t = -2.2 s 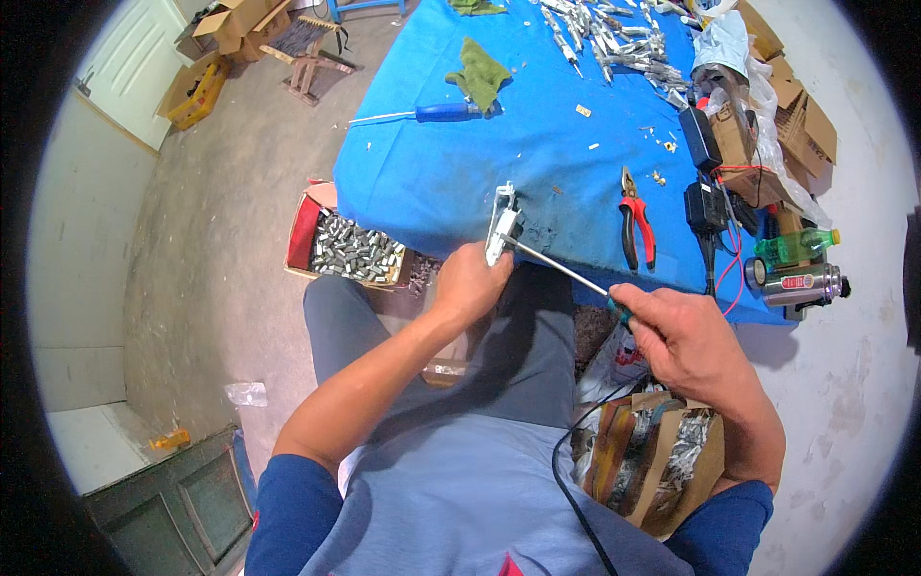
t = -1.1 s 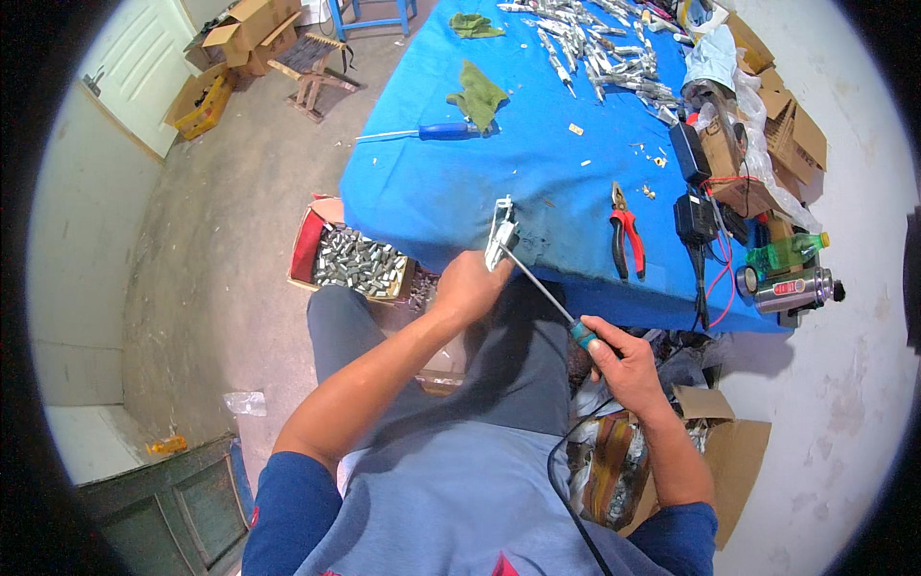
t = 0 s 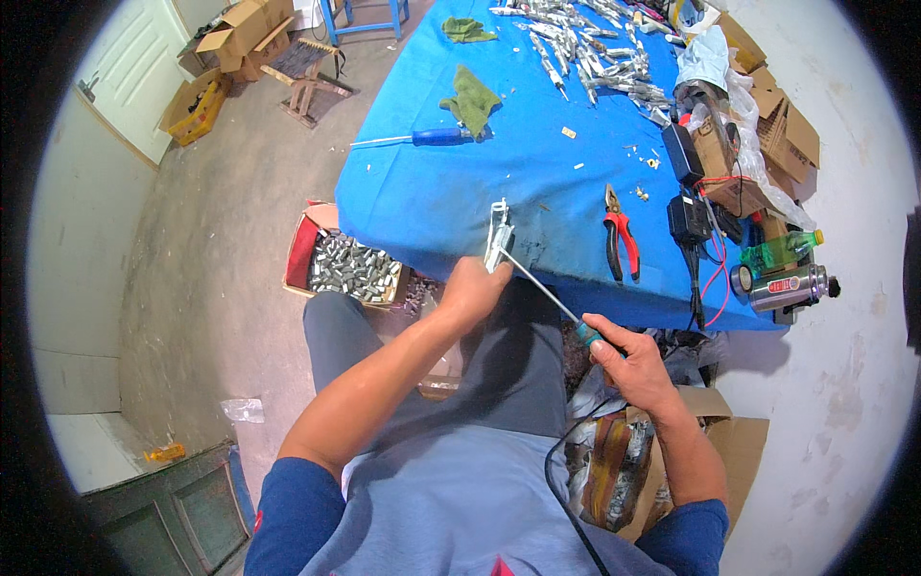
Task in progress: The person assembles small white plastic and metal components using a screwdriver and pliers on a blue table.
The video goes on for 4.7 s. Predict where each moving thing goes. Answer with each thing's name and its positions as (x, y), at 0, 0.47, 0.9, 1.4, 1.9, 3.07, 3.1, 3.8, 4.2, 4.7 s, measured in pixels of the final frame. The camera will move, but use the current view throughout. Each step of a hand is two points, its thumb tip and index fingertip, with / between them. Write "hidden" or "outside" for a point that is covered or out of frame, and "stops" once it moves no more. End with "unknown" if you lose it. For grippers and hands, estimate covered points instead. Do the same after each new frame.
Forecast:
teal-handled screwdriver: (570, 315) (575, 316) (583, 317) (579, 309) (574, 308) (575, 314) (575, 314) (571, 307) (588, 269) (519, 221)
white plastic and metal component: (498, 242) (500, 244) (498, 242) (498, 244) (499, 244) (499, 246) (499, 246) (498, 237) (498, 240) (500, 268)
left hand: (507, 265)/(493, 284) (511, 266)/(498, 285) (510, 264)/(496, 287) (508, 266)/(495, 284) (509, 265)/(496, 283) (510, 266)/(496, 284) (510, 266)/(496, 284) (509, 264)/(499, 286) (512, 264)/(502, 284) (527, 299)/(507, 303)
right hand: (595, 347)/(588, 318) (602, 343)/(594, 313) (611, 343)/(599, 323) (610, 340)/(602, 312) (602, 335)/(591, 312) (603, 342)/(591, 320) (603, 341)/(591, 319) (589, 340)/(588, 310) (585, 316)/(591, 303) (516, 270)/(511, 250)

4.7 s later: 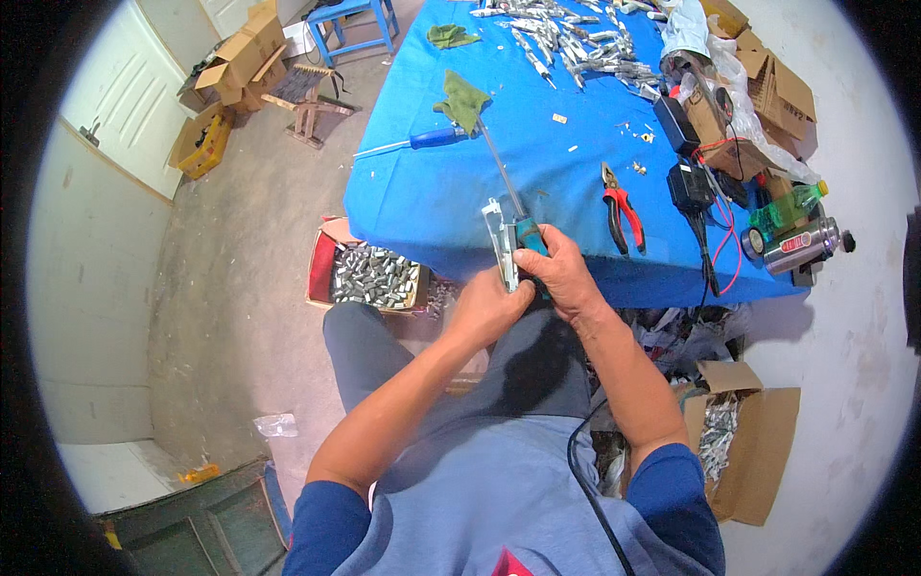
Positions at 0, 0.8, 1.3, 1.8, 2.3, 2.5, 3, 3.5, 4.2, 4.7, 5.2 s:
teal-handled screwdriver: (517, 206) (496, 206) (484, 205) (563, 208) (606, 293) (593, 292) (587, 288) (596, 268) (578, 223) (592, 230) (608, 242)
white plastic and metal component: (505, 253) (538, 247) (531, 229) (522, 225) (530, 222) (531, 222) (529, 221) (526, 220) (523, 201) (531, 219) (530, 215)
left hand: (534, 281)/(517, 288) (501, 227)/(481, 231) (492, 235)/(477, 229) (490, 234)/(479, 233) (497, 237)/(483, 237) (499, 241)/(486, 239) (500, 241)/(488, 239) (501, 239)/(489, 240) (511, 229)/(496, 237) (516, 244)/(501, 250) (512, 243)/(499, 249)
right hand: (519, 253)/(514, 236) (543, 238)/(525, 231) (532, 219)/(517, 217) (591, 245)/(585, 223) (636, 330)/(630, 301) (625, 325)/(616, 299) (622, 320)/(609, 297) (631, 291)/(619, 270) (613, 234)/(616, 233) (631, 239)/(618, 229) (648, 264)/(634, 243)

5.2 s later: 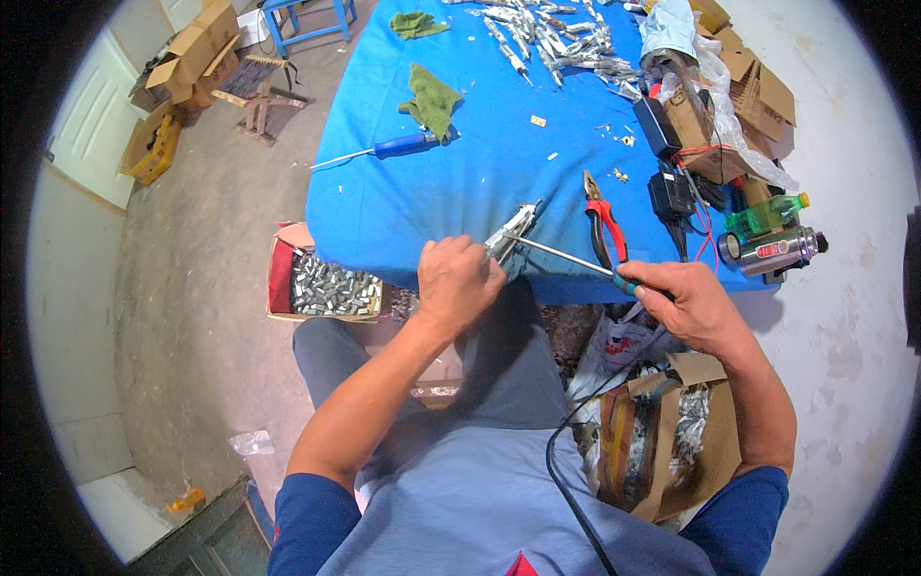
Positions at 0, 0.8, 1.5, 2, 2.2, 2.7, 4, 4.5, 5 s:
teal-handled screwdriver: (599, 269) (581, 268) (579, 293) (581, 287) (584, 276) (578, 286) (579, 268) (568, 267) (569, 274)
white plastic and metal component: (509, 232) (497, 232) (499, 227) (500, 225) (502, 224) (501, 220) (496, 220) stops
right hand: (641, 293)/(627, 270) (625, 274)/(607, 270) (618, 313)/(609, 292) (617, 310)/(610, 288) (617, 296)/(612, 281) (604, 313)/(597, 284) (611, 287)/(602, 263) (608, 272)/(591, 267) (605, 290)/(590, 276)

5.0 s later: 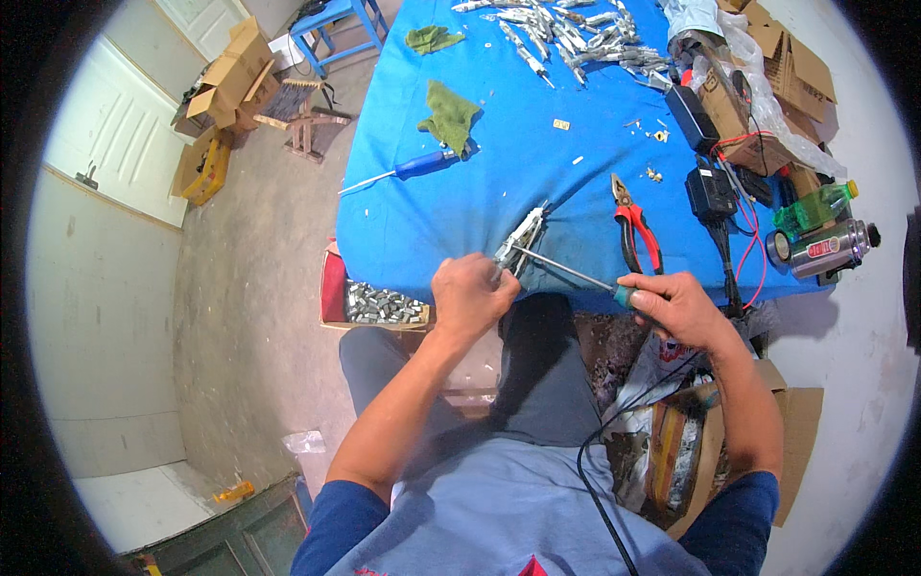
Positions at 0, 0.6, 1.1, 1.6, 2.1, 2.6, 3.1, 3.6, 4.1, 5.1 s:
teal-handled screwdriver: (602, 285) (605, 299) (598, 299) (580, 282) (635, 235) (569, 171) stops
white plastic and metal component: (520, 239) (520, 236) (519, 234) (520, 240) (523, 241) (521, 244) (559, 256) (527, 373) (541, 418) (543, 408)
small metal bracket: hidden hidden hidden hidden hidden hidden hidden (546, 377) (578, 412) (562, 408)
left hand: (505, 273)/(486, 286) (501, 266)/(482, 280) (505, 268)/(485, 282) (508, 270)/(491, 281) (513, 270)/(497, 279) (505, 269)/(493, 293) (515, 307)/(504, 330) (524, 381)/(541, 397) (522, 423)/(520, 459) (540, 424)/(528, 444)
right hand: (633, 303)/(620, 288) (637, 323)/(631, 298) (628, 324)/(622, 302) (607, 306)/(603, 284) (647, 291)/(655, 262) (550, 222)/(577, 206) (567, 271)/(566, 240) (535, 404)/(535, 370) (560, 442)/(570, 408) (557, 431)/(560, 427)

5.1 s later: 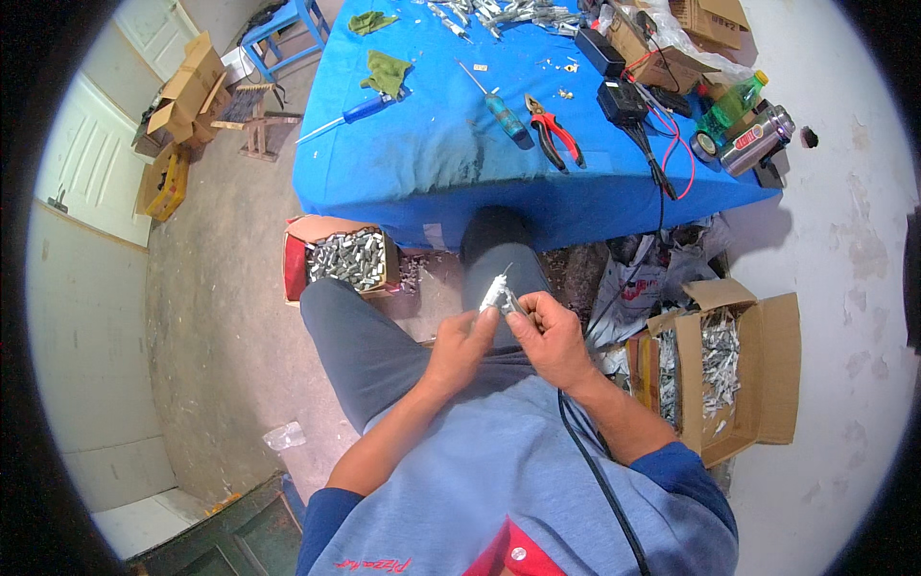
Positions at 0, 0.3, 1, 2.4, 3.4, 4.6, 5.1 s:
white plastic and metal component: (494, 295) (500, 292) (498, 295) (498, 310) (499, 313) (515, 339) (515, 335)
small metal bracket: (517, 305) (537, 302) (521, 309) (539, 338) (697, 293) hidden hidden
left hand: (493, 308)/(489, 342) (494, 307)/(488, 345) (487, 307)/(484, 349) (498, 318)/(483, 349) (508, 334)/(497, 349) (520, 352)/(512, 346) (520, 350)/(507, 349)
right hand: (512, 315)/(516, 316) (526, 308)/(531, 304) (531, 304)/(523, 308) (557, 285)/(539, 292) (685, 300)/(704, 287) (531, 338)/(528, 325) (521, 343)/(517, 324)

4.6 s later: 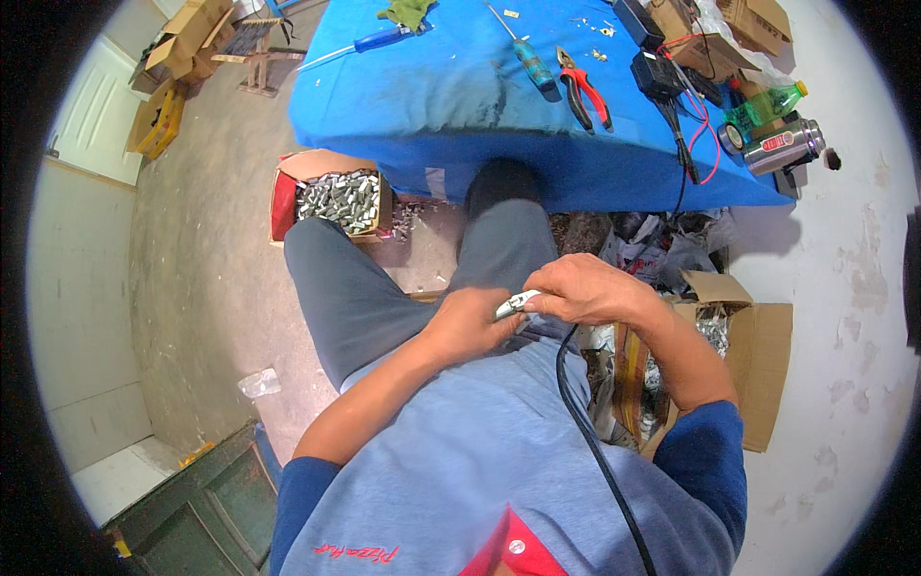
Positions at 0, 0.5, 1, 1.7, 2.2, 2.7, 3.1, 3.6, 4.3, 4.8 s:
white plastic and metal component: (515, 304) (517, 300) (519, 286) (525, 322) (511, 307) (514, 302) (502, 284) (512, 308) (504, 282) (500, 291)
left hand: (518, 318)/(510, 311) (519, 317)/(504, 314) (531, 312)/(512, 325) (516, 329)/(506, 319) (509, 316)/(497, 311) (512, 314)/(503, 311) (496, 293)/(488, 288) (519, 323)/(500, 323) (511, 288)/(496, 299) (502, 303)/(494, 320)
right hand: (533, 305)/(531, 290) (525, 310)/(522, 288) (528, 295)/(510, 289) (538, 347)/(565, 342) (531, 316)/(545, 308) (526, 315)/(544, 303) (504, 298)/(525, 295) (528, 310)/(525, 295) (506, 293)/(519, 279) (500, 298)/(502, 283)

